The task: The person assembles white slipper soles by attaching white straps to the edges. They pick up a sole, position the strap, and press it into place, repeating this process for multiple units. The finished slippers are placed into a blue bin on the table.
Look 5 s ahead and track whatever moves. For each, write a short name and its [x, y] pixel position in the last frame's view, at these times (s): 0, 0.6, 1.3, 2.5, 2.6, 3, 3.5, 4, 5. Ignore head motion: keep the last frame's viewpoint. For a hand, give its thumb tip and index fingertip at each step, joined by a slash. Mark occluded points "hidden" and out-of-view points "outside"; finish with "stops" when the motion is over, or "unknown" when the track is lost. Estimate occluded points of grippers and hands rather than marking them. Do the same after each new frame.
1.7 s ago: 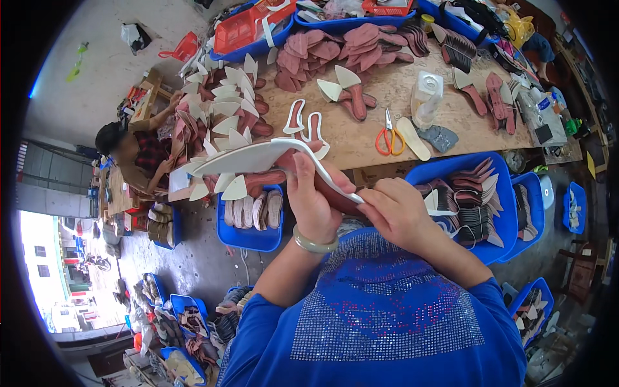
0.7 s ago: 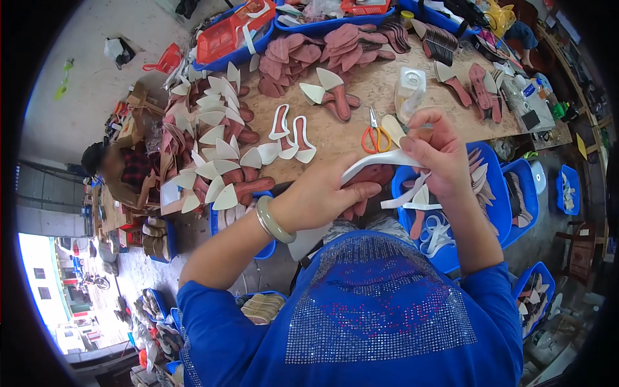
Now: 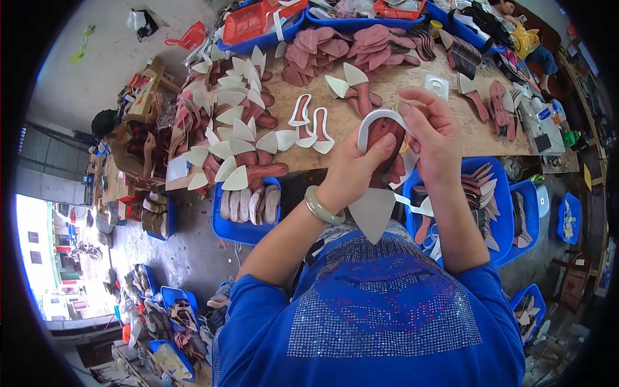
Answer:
pointed red sole with white toe: [379, 164] [354, 181] [358, 191] [353, 162] [354, 161] [349, 157] [329, 151] [331, 147] [367, 145]
long white strap: [406, 131] [361, 173] [367, 190] [388, 169] [388, 169] [390, 164] [370, 168] [375, 164] [381, 155]
left hand: [390, 136]/[398, 133] [338, 150]/[365, 142] [353, 155]/[362, 162] [371, 165]/[377, 158] [371, 165]/[376, 156] [365, 163]/[373, 158] [344, 151]/[352, 149] [346, 144]/[356, 144] [381, 145]/[381, 142]
right hand: [406, 106]/[400, 94] [372, 184]/[373, 170] [383, 198]/[381, 186] [387, 157]/[382, 160] [389, 155]/[385, 159] [394, 144]/[388, 146] [380, 161]/[376, 162] [386, 153]/[382, 155] [386, 157]/[384, 161]

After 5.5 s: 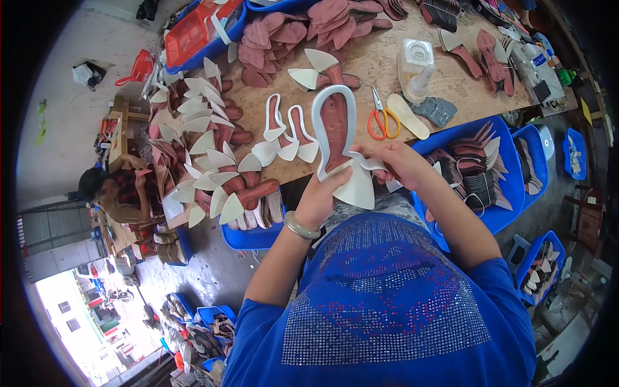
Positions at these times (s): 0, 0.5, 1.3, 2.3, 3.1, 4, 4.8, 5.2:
pointed red sole with white toe: [339, 150] [339, 131] [348, 133] [316, 124] [317, 151] [343, 162] [287, 112] [280, 112]
long white strap: [372, 164] [396, 166] [387, 148] [422, 162] [422, 162] [422, 162] [426, 162] [391, 167]
orange-handled scissors: [381, 116] [381, 116] [396, 139] [376, 121] [369, 107] stops
left hand: [351, 173]/[357, 153] [345, 152]/[354, 142] [347, 144]/[345, 127] [329, 140]/[338, 136] [297, 117]/[324, 124] [349, 175]/[341, 155] [298, 115]/[309, 120] [359, 171]/[373, 187]
right hand: [367, 155]/[357, 151] [387, 144]/[388, 145] [385, 152]/[395, 129] [374, 124]/[382, 114] [348, 153]/[345, 163] [358, 109]/[355, 120] [405, 166]/[404, 154] [377, 174]/[377, 170]

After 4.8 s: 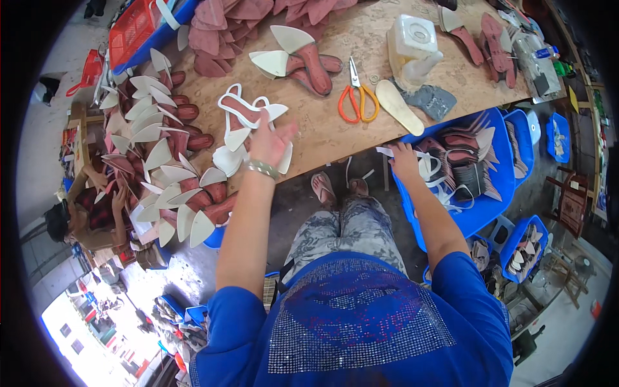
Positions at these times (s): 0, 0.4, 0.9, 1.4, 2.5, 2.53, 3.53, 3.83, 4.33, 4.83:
pointed red sole with white toe: [250, 111] [234, 115] stops
pointed red sole with white toe: [307, 58] [307, 58] [307, 58] [310, 55] [331, 35] [332, 34] [399, 45] [305, 143] [286, 238] [273, 248]
pointed red sole with white toe: [294, 64] [294, 64] [294, 64] [294, 64] [310, 54] [309, 53] [324, 79] [318, 89] stops
long white strap: [418, 158] [384, 174] [292, 193] [327, 186] [331, 143] [330, 142] [345, 153] [456, 205] [332, 194] [335, 284]
left hand: [264, 112]/[278, 115] [345, 179]/[361, 193] [226, 145]/[243, 124] [322, 189]/[333, 171] [293, 56]/[290, 63] [290, 56]/[288, 62] [299, 107]/[290, 102] [281, 149]/[309, 112] [287, 202]/[296, 154] [256, 194]/[278, 165]
right hand: [392, 160]/[391, 146] [365, 178]/[364, 172] [367, 217]/[364, 208] [320, 74]/[330, 68] [353, 58]/[352, 57] [354, 57]/[353, 56] [415, 104]/[408, 91] [365, 190]/[352, 161] [334, 91]/[313, 84] [332, 164]/[324, 150]

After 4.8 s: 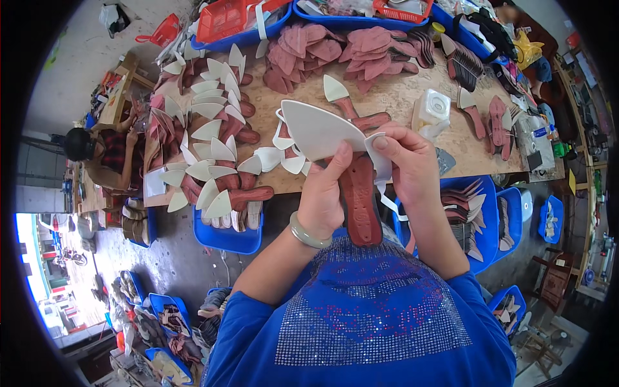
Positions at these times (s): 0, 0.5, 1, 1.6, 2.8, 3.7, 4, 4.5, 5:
pointed red sole with white toe: [348, 163] [335, 163] [318, 171] [305, 153] [356, 180] [350, 147] [344, 144] [356, 143] [327, 135]
long white strap: [381, 172] [372, 172] [366, 193] [371, 185] [371, 208] [392, 177] [381, 177] [376, 186] [352, 194]
left hand: [341, 143]/[351, 139] [336, 150]/[341, 138] [341, 173]/[340, 127] [250, 136]/[324, 108] [349, 181]/[364, 158] [328, 131]/[357, 127] [321, 130]/[351, 128] [333, 123]/[355, 121] [295, 134]/[341, 131]
right hand: [380, 140]/[378, 135] [366, 151]/[364, 144] [356, 168]/[353, 154] [356, 150]/[348, 136] [378, 211]/[373, 200] [438, 276]/[421, 275] [436, 272]/[420, 272] [358, 154]/[353, 156] [339, 138]/[361, 144]

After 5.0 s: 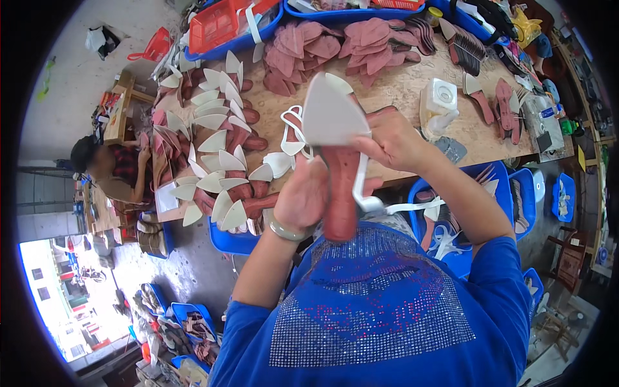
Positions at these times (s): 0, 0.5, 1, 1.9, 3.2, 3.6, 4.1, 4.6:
pointed red sole with white toe: [339, 155] [279, 159] [259, 176] [347, 183] [339, 171] [336, 176] stops
long white strap: [368, 201] [346, 164] [339, 187] [348, 180] [349, 158] [346, 159] [344, 167] [351, 177]
left hand: [304, 150]/[352, 139] [300, 143]/[312, 131] [260, 153]/[279, 137] [351, 187]/[355, 171] [325, 142]/[339, 127] [333, 136]/[329, 130] [327, 136]/[325, 121] [322, 132]/[323, 118]
right hand: [350, 147]/[372, 148] [352, 170]/[345, 149] [360, 202]/[357, 192] [361, 184]/[368, 173] [355, 164]/[351, 149] [359, 162]/[353, 155] [351, 178]/[348, 168] [357, 183]/[354, 173]

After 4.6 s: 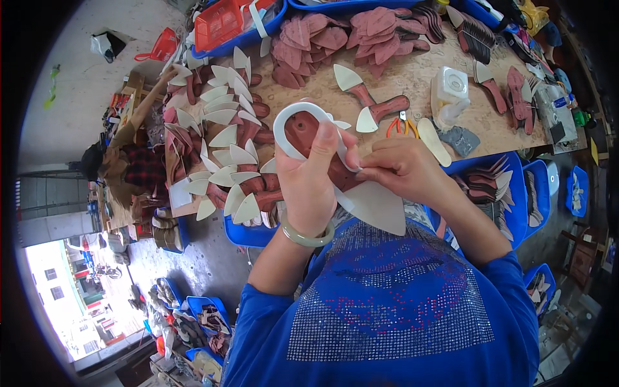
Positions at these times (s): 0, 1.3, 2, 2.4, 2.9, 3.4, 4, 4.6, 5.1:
pointed red sole with white toe: [340, 172] [336, 158] [333, 160] [353, 158] [371, 146] [361, 148] [382, 179] [355, 160] [345, 159]
long white strap: [357, 169] [360, 167] [352, 167] [396, 181] [427, 170] [407, 144] [422, 141] [426, 153] [426, 153]
orange-handled scissors: [402, 126] [402, 126] [402, 126] [402, 126] [402, 126] [402, 122] [412, 183] [404, 184] [407, 133]
left hand: [322, 124]/[325, 109] [349, 156]/[352, 148] [347, 172]/[351, 153] [357, 174]/[365, 160] [365, 159]/[372, 149] [365, 156]/[365, 152] [371, 174]/[376, 156] [358, 167]/[359, 157] [356, 168]/[358, 161]
right hand: [363, 175]/[360, 165] [372, 166]/[372, 166] [362, 162]/[355, 161] [386, 161]/[379, 154] [448, 175]/[448, 173] [397, 139]/[409, 122] [397, 212]/[402, 187] [395, 196]/[397, 183] [390, 149]/[387, 144]

